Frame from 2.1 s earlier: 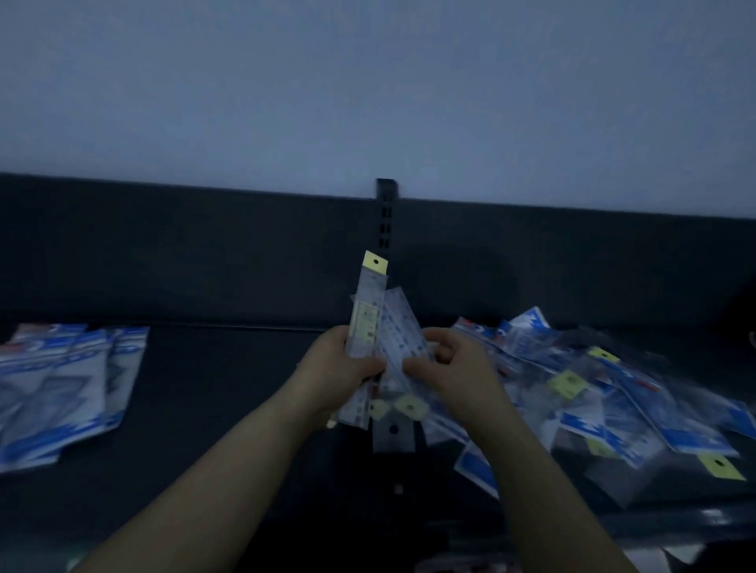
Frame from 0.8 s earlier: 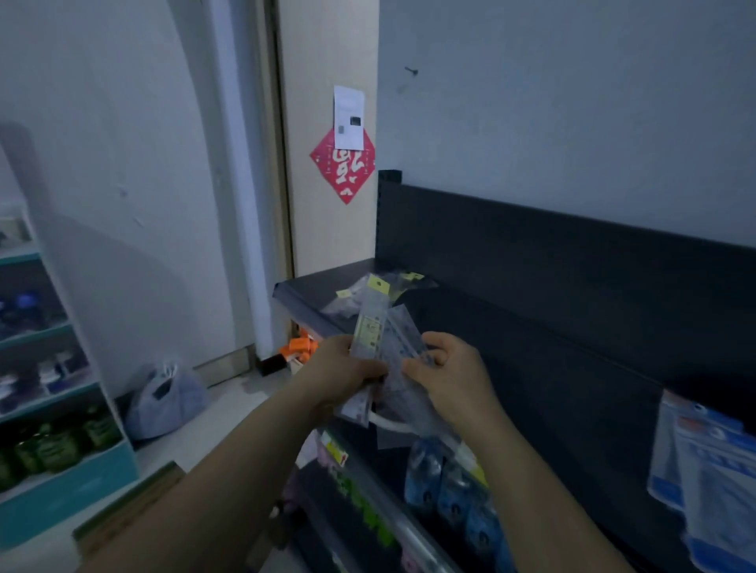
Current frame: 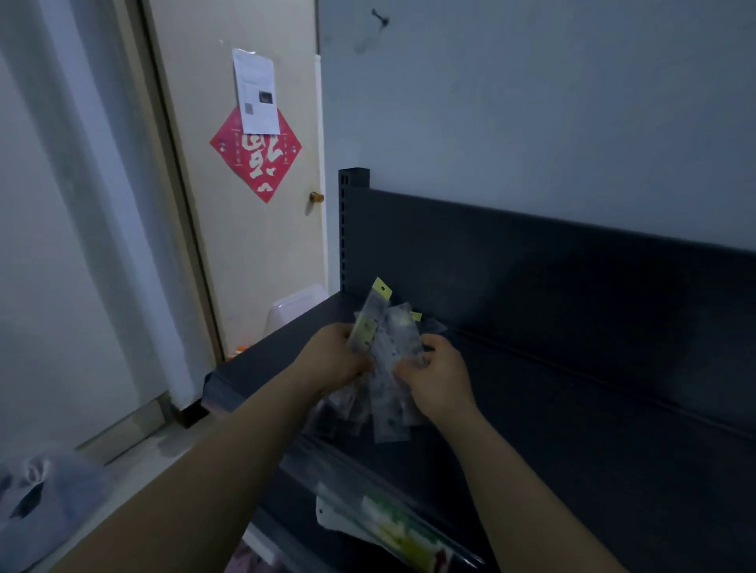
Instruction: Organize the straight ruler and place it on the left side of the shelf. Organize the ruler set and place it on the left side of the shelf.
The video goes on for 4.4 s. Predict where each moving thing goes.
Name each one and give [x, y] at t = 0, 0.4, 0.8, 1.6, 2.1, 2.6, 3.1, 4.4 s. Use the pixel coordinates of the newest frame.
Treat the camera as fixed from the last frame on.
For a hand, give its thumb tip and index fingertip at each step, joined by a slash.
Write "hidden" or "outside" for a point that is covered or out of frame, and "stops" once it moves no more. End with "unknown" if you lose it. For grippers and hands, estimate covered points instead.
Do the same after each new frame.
bunch of clear straight rulers in sleeves: [384, 358] [368, 378] [341, 356] hidden hidden hidden hidden hidden
left hand: [368, 365]/[367, 357] [361, 357]/[356, 334] [446, 365]/[450, 346] outside unknown
right hand: [399, 368]/[406, 350] [396, 373]/[418, 369] [467, 381]/[493, 351] outside unknown

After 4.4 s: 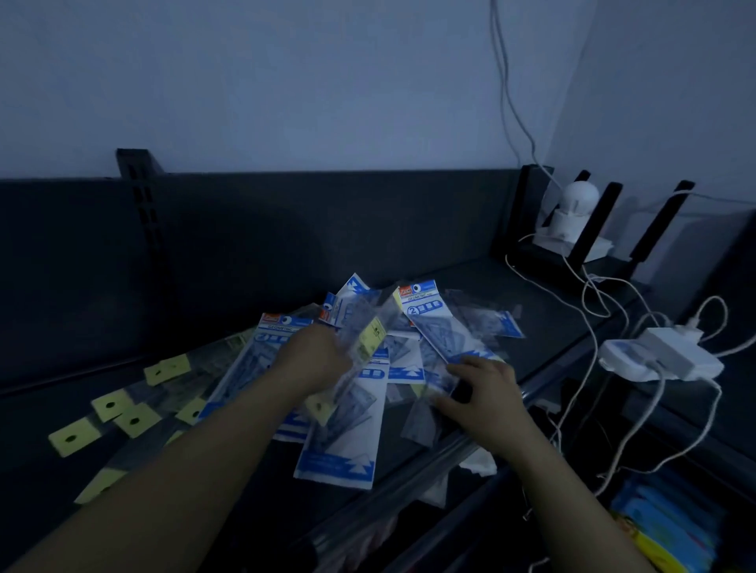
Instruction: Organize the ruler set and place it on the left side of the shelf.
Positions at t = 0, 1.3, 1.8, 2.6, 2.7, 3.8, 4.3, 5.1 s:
bunch of clear straight rulers in sleeves: [358, 357] [396, 361] [347, 304] [277, 339] [287, 349] [284, 350] [285, 354] [315, 364]
left hand: [348, 357]/[337, 363] [419, 386]/[404, 380] [358, 317]/[348, 311] [291, 356]/[283, 351] [294, 364]/[292, 362] [299, 365]/[283, 352] [296, 362]/[277, 350] [318, 375]/[310, 365]
right hand: [429, 397]/[439, 371] [468, 396]/[421, 387] [473, 331]/[479, 331] [366, 348]/[370, 355] [340, 361]/[342, 362] [366, 311]/[371, 312] [353, 334]/[347, 314] [353, 371]/[343, 360]

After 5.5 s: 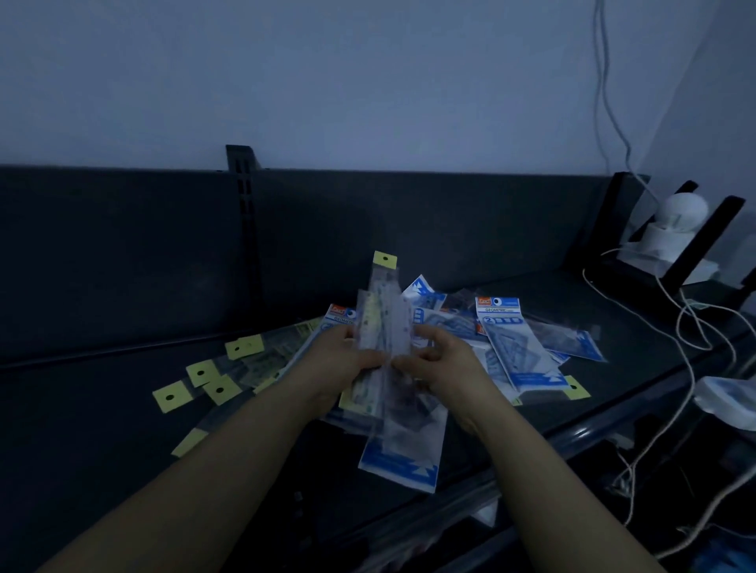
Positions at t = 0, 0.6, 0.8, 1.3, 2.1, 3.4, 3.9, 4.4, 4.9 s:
bunch of clear straight rulers in sleeves: [384, 352] [171, 391] outside hidden hidden hidden hidden hidden hidden
left hand: [387, 358]/[380, 342] [172, 389]/[170, 376] outside unknown
right hand: [393, 358]/[406, 330] [209, 369]/[224, 354] [15, 427]/[42, 404] unknown

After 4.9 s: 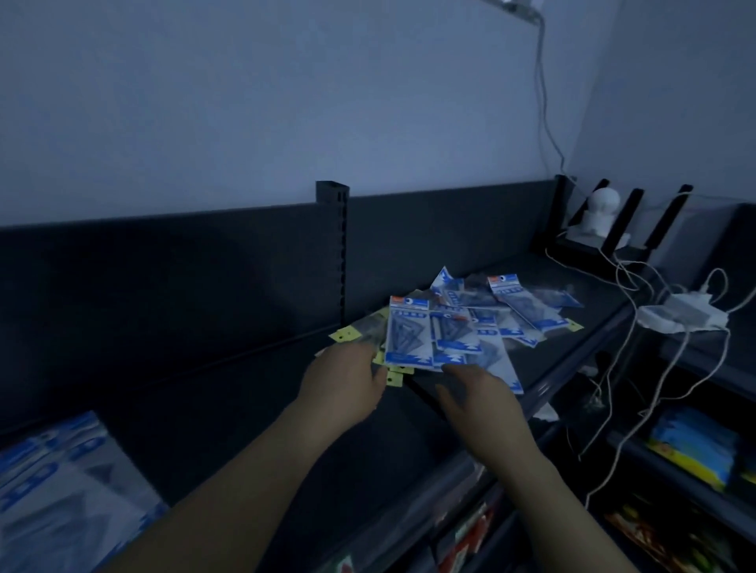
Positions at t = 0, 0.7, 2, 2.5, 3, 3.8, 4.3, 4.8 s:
stack of blue-and-white ruler set packets: [449, 337] [441, 326] [464, 341] [480, 339] [485, 338] [395, 327] [146, 438] [22, 545]
left hand: [384, 361]/[373, 368] [411, 315]/[406, 321] [466, 349]/[445, 340] [467, 348]/[452, 342] [468, 353]/[457, 343] [376, 348]/[377, 336] [88, 496]/[73, 462] outside
right hand: [436, 382]/[439, 362] [486, 337]/[472, 338] [534, 318]/[532, 322] [519, 329]/[530, 319] [511, 342]/[514, 335] [426, 318]/[427, 323] [201, 407]/[206, 420] [83, 514]/[111, 461]

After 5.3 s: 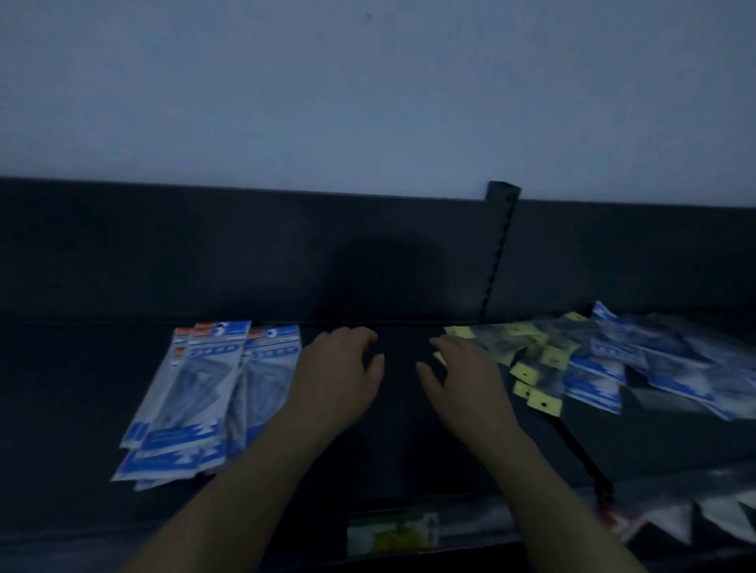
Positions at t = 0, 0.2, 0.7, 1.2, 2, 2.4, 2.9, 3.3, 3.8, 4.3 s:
stack of blue-and-white ruler set packets: [644, 354] [644, 354] [644, 354] [643, 358] [658, 357] [678, 372] [676, 372] [679, 352] [641, 348] [627, 349]
left hand: [384, 350]/[376, 326] [480, 348]/[474, 332] [620, 352]/[609, 355] [664, 360]/[619, 347] [705, 375]/[636, 354] [697, 386]/[637, 347] [708, 384]/[650, 352] [690, 366]/[634, 318] [612, 342]/[594, 341] [621, 354]/[613, 345]
right hand: [416, 358]/[429, 333] [506, 364]/[511, 349] [688, 368]/[672, 359] [677, 359]/[675, 357] [752, 346]/[750, 354] outside [755, 393]/outside outside outside outside

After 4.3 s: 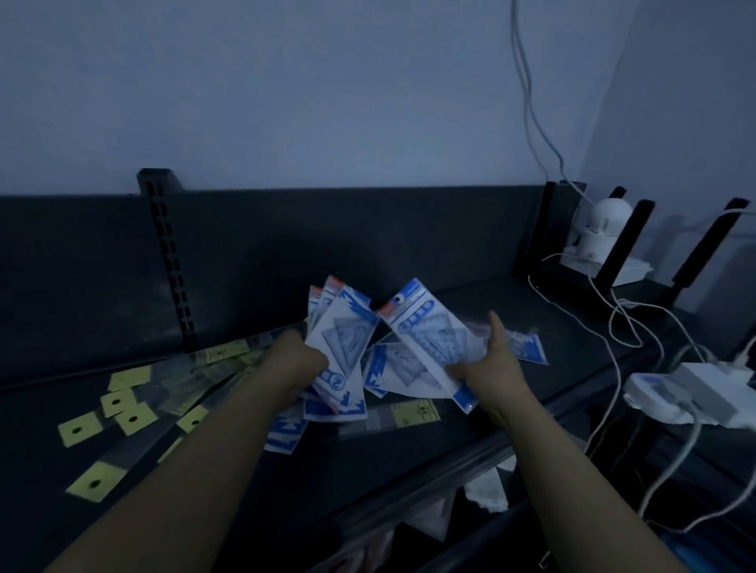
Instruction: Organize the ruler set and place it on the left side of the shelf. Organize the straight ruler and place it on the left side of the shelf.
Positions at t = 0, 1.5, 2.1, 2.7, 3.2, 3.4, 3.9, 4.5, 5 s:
stack of blue-and-white ruler set packets: [378, 345] outside outside outside stops
bunch of yellow-tabbed straight rulers: [165, 396] [165, 396] [165, 396] [165, 396] [214, 392] [226, 392] [222, 425] [232, 425] [213, 421]
left hand: [325, 365]/[321, 355] outside outside outside/[7, 406] [203, 378]/[183, 380] [218, 383]/[206, 355] [199, 415]/[183, 410] [227, 428]/[196, 419] [205, 414]/[191, 413]
right hand: [447, 368]/[483, 313] outside outside [94, 436]/[122, 406] [285, 382]/[302, 394] [257, 392]/[266, 384] [238, 401]/[262, 389] [271, 397]/[283, 392] [240, 409]/[260, 393]

